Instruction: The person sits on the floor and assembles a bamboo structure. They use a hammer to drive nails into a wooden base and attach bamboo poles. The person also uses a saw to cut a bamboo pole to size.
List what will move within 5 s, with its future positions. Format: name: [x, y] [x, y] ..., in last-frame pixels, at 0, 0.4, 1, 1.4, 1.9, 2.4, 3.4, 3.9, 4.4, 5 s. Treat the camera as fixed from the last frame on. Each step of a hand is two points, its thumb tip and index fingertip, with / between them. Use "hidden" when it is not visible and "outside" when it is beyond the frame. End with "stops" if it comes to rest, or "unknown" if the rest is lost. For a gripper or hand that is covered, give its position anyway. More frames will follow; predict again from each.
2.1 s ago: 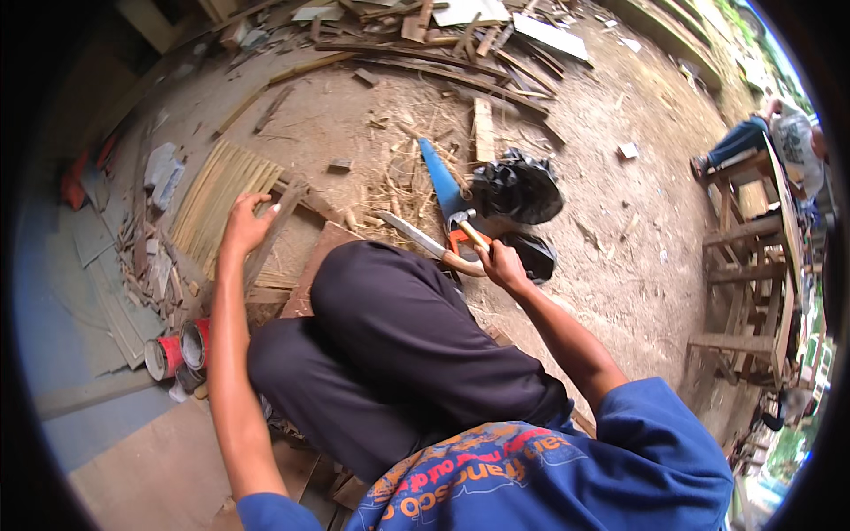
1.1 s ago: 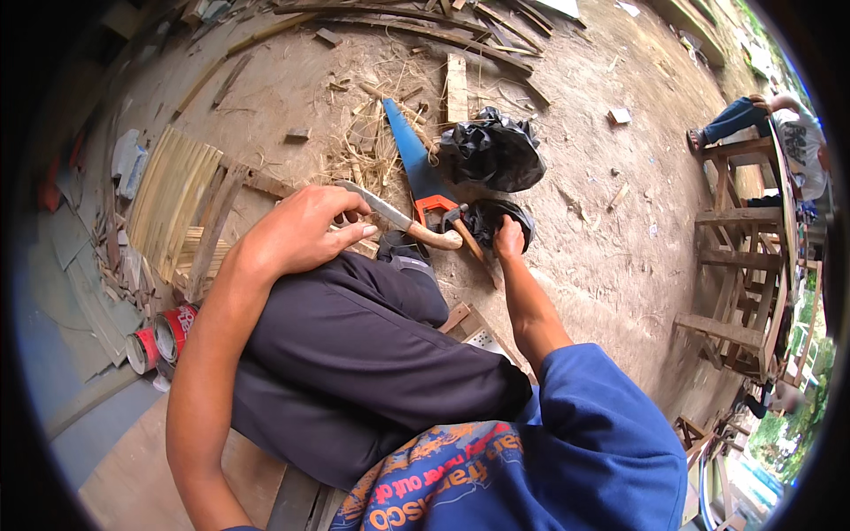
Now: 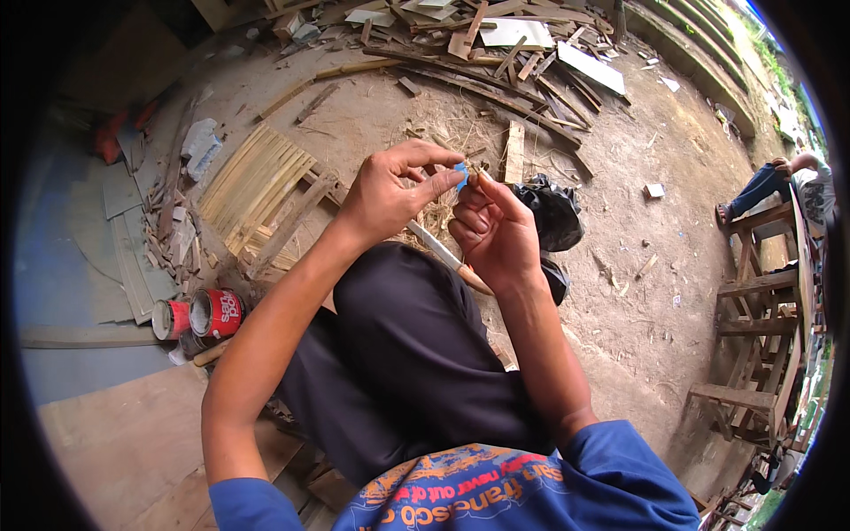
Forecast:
claw hammer with wooden handle: hidden hidden [518, 286] [507, 224] [320, 75] [257, 151] [245, 219] stops
small metal nail: [474, 170] [444, 167] [336, 154] hidden hidden hidden hidden hidden hidden hidden
left hand: [458, 180]/[461, 159] [427, 178]/[436, 164] [326, 158]/[336, 149] [165, 199]/[175, 192] [173, 207]/[183, 206] [224, 263]/[228, 267] [242, 265]/[247, 261] [234, 268]/[238, 267] [238, 262]/[237, 265] [231, 277]/[240, 266]
right hand: [492, 179]/[479, 185] [459, 172]/[439, 178] [518, 309]/[528, 305] [493, 242]/[497, 253] [303, 86]/[312, 95] [279, 171]/[288, 163] [279, 226]/[273, 214] stops

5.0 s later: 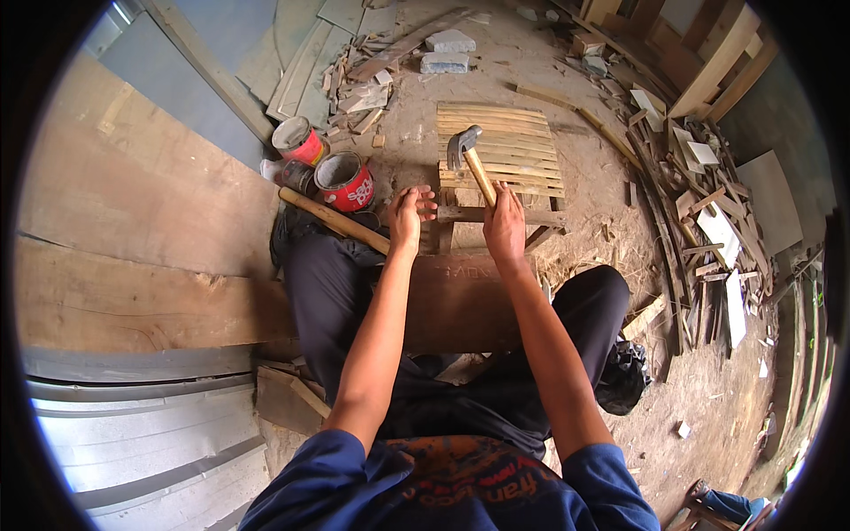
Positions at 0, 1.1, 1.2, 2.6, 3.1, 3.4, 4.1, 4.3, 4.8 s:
left hand: [413, 188]/[427, 187] [421, 186]/[432, 197] [424, 185]/[433, 188] [442, 173]/[440, 168] [442, 175]/[438, 172] stops

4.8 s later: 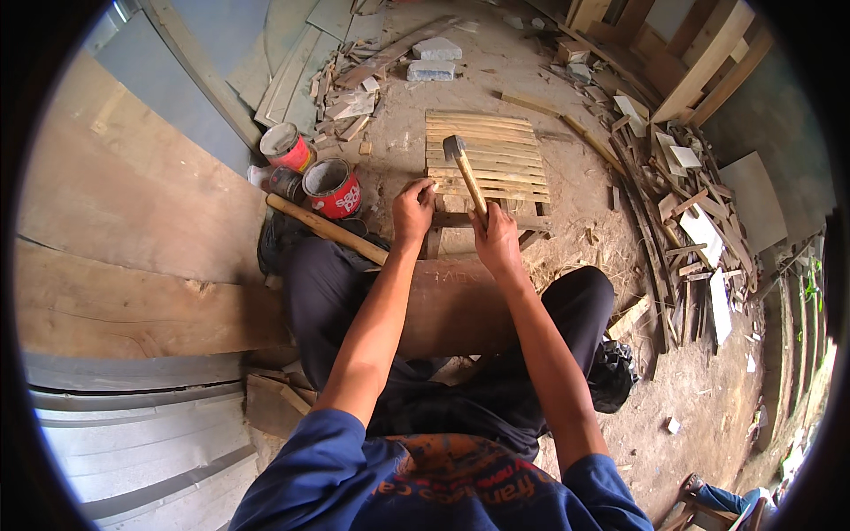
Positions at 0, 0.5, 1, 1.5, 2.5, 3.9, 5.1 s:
claw hammer with wooden handle: [467, 177] [456, 189] [461, 193] [459, 186] [471, 201] [464, 189] [463, 183]
right hand: [475, 215]/[485, 207] [460, 224]/[474, 226] [467, 227]/[478, 224] [464, 225]/[476, 227] [470, 236]/[482, 242] [465, 222]/[475, 235] [465, 216]/[479, 228]

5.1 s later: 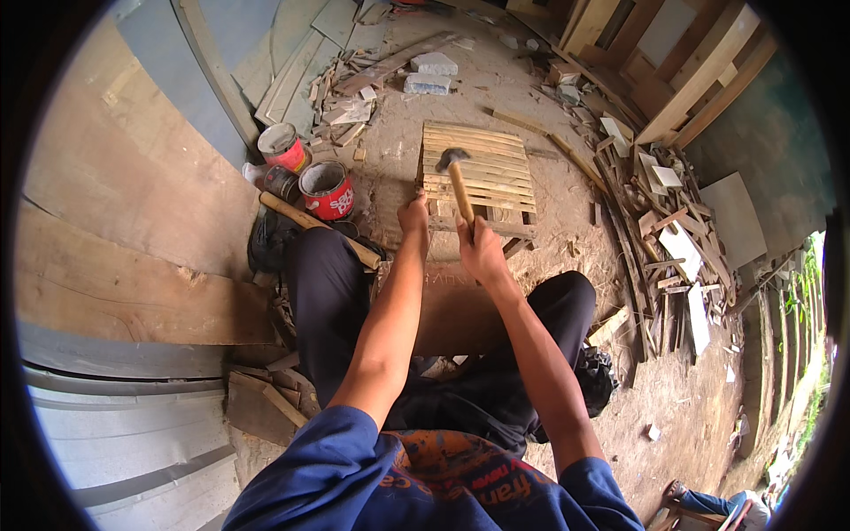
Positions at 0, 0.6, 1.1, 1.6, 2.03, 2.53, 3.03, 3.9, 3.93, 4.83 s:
claw hammer with wooden handle: [460, 189] [473, 178] [464, 192] [483, 152] [454, 198] [451, 209] [475, 161] [466, 189] [452, 203] [459, 197]
left hand: [423, 189]/[427, 193] [424, 190]/[431, 195] [455, 224]/[422, 196] [455, 236]/[420, 200] [454, 235]/[422, 197] [456, 235]/[425, 194] [453, 236]/[421, 195] [453, 241]/[428, 205] [453, 239]/[428, 203] [448, 234]/[427, 205]
right hand: [460, 219]/[471, 232] [465, 213]/[472, 230] [466, 228]/[471, 237] [472, 194]/[471, 207] [455, 229]/[461, 241] [464, 230]/[464, 236] [473, 202]/[466, 215] [465, 229]/[461, 236] [462, 234]/[460, 240] [458, 231]/[461, 247]

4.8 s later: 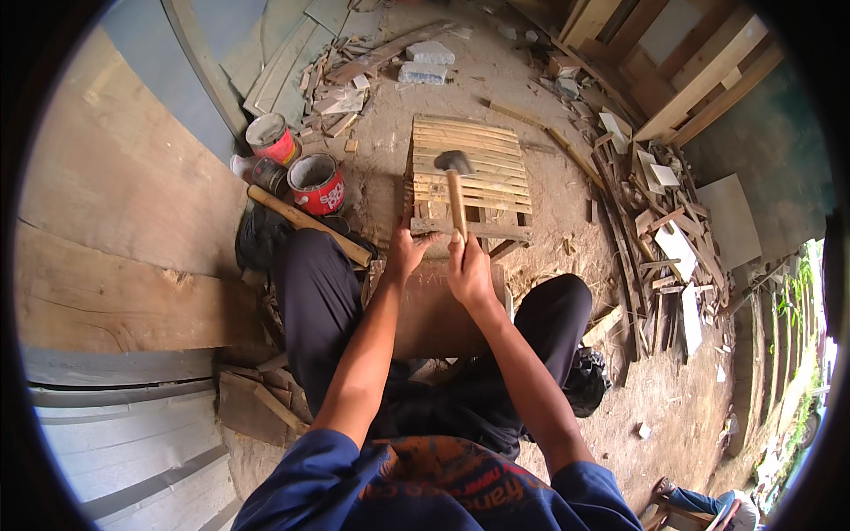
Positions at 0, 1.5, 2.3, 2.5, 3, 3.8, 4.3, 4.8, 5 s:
claw hammer with wooden handle: [456, 198] [446, 203] [503, 213] [635, 249] [606, 376] [582, 388] [572, 415] stops
left hand: [443, 234]/[422, 203] [442, 237]/[417, 200] [434, 233]/[419, 208] [433, 230]/[408, 202] [477, 251]/[480, 240] [469, 281]/[471, 276] [458, 221]/[461, 217] [596, 328]/[597, 324] [585, 344]/[585, 334]
right hand: [454, 234]/[456, 249] [448, 229]/[455, 246] [469, 240]/[464, 259] [570, 278]/[542, 275] [564, 380]/[554, 390] [526, 374]/[531, 374] [541, 384]/[541, 385] [510, 412]/[533, 404] [514, 411]/[533, 402]

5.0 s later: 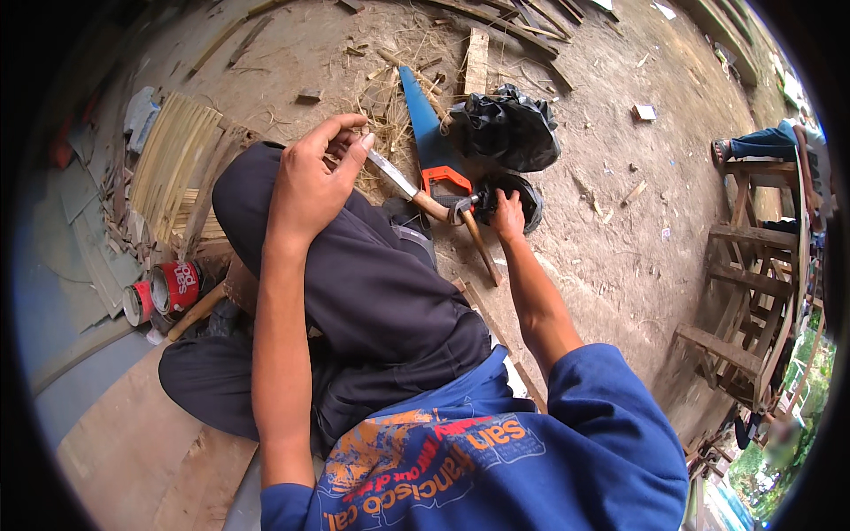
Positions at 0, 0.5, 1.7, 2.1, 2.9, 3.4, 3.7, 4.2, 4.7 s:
small wooden stool with brown board top: [242, 283] hidden [290, 245] [324, 214] [270, 286] [261, 278] [253, 274] [256, 278] [278, 259]
left hand: [367, 136]/[363, 123] [222, 155]/[233, 135] [283, 256]/[288, 249] [296, 245]/[314, 235] [227, 339]/[241, 332] [249, 292]/[257, 292] [248, 278]/[251, 289] [251, 278]/[258, 291] [260, 279]/[263, 289]
right hand: [492, 216]/[498, 190] [466, 198]/[468, 186] [411, 67]/[426, 75] [478, 66]/[478, 54] [300, 228]/[336, 211] [334, 196]/[356, 179] [340, 181]/[362, 163] [345, 182]/[362, 177] [343, 179]/[367, 176]

